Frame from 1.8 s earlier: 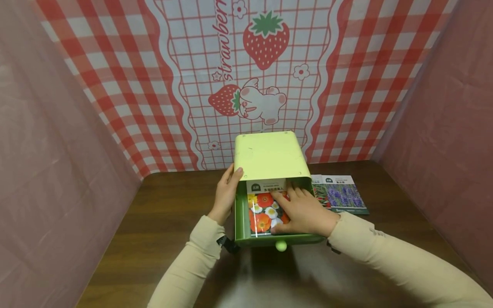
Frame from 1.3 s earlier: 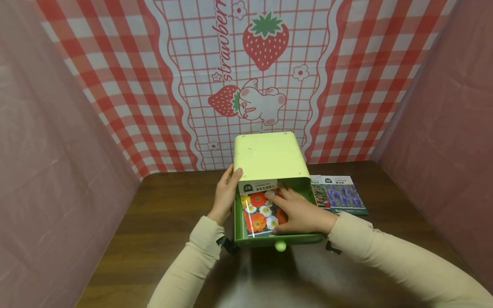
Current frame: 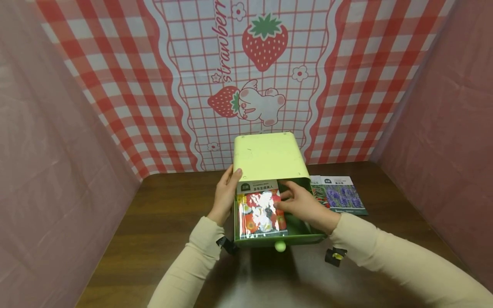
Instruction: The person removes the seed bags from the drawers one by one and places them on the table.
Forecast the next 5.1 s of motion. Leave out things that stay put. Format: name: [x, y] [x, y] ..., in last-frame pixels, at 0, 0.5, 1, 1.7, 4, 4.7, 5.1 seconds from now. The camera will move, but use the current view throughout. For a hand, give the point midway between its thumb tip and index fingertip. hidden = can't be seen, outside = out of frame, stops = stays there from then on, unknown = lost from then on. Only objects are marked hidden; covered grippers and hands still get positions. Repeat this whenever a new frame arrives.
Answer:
red and white poppy seed packet: [261, 210] [260, 209] [261, 208] [268, 205] [366, 163] [371, 185] [373, 193]
right hand: [282, 191] [280, 202] [280, 209] [285, 202] [390, 162] [396, 184] [396, 190]

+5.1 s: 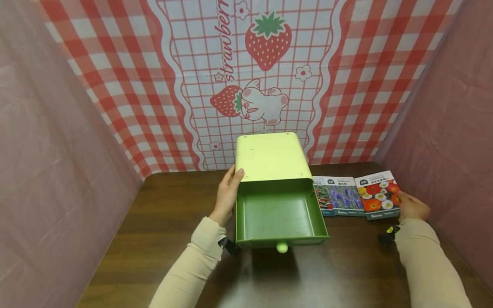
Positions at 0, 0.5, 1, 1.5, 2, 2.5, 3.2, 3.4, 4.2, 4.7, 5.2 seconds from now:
right hand: [400, 191] [399, 196] [392, 202] [391, 206] [373, 183] [342, 180] [304, 235] [295, 250] [282, 248] [279, 246] [279, 235]

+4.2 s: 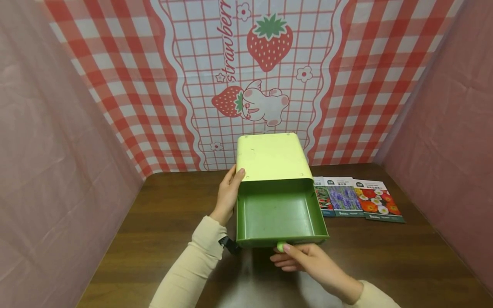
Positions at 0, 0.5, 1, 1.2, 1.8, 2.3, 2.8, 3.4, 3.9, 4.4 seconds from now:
green drawer with round knob: [280, 214] [281, 214] [279, 210] [279, 206] [276, 194] [275, 187] stops
green drawer with round knob: hidden hidden hidden hidden [253, 204] [253, 204] [253, 204] [253, 204] [272, 202] [273, 202]
right hand: [283, 247] [280, 245] [279, 234] [278, 226] [275, 199] [273, 189] [273, 188] [275, 197] [275, 209] [274, 205]

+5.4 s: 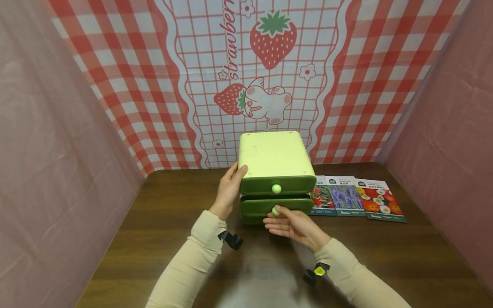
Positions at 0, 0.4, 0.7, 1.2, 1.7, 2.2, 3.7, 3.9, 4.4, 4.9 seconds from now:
green drawer with round knob: [276, 206] [278, 213] [278, 219] [282, 226] [282, 229] [283, 229] [296, 245] stops
right hand: [275, 210] [277, 222] [277, 232] [281, 246] [282, 256] [281, 259] [297, 208] [288, 209] [279, 214] [278, 219]

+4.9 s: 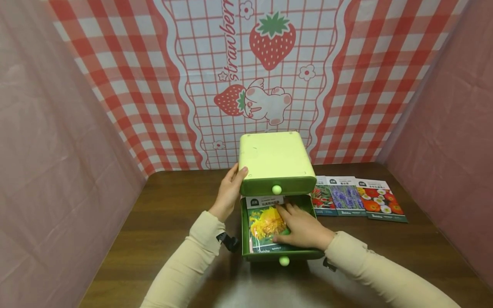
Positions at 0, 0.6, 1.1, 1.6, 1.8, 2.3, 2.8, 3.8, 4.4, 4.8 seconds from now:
yellow sunflower seed packet: [269, 224] [266, 224] [266, 225] [265, 224] [265, 224] [266, 224] [271, 220] [300, 237] [332, 224] [349, 218]
right hand: [278, 219] [278, 219] [283, 209] [288, 208] [284, 216] [285, 224] [291, 217] [317, 231] unknown

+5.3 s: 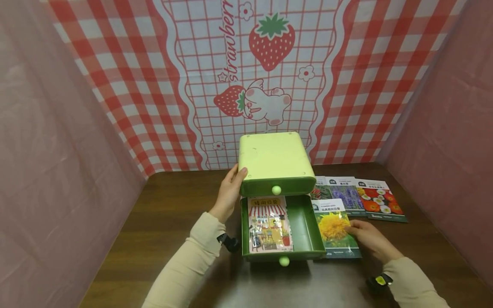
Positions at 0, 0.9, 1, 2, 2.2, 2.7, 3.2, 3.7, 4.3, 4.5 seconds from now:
yellow sunflower seed packet: [335, 228] [332, 236] stops
right hand: [347, 229] [343, 235] [343, 235] [348, 226] [348, 215] [328, 200] [291, 210] [280, 218] [278, 225] [277, 225]

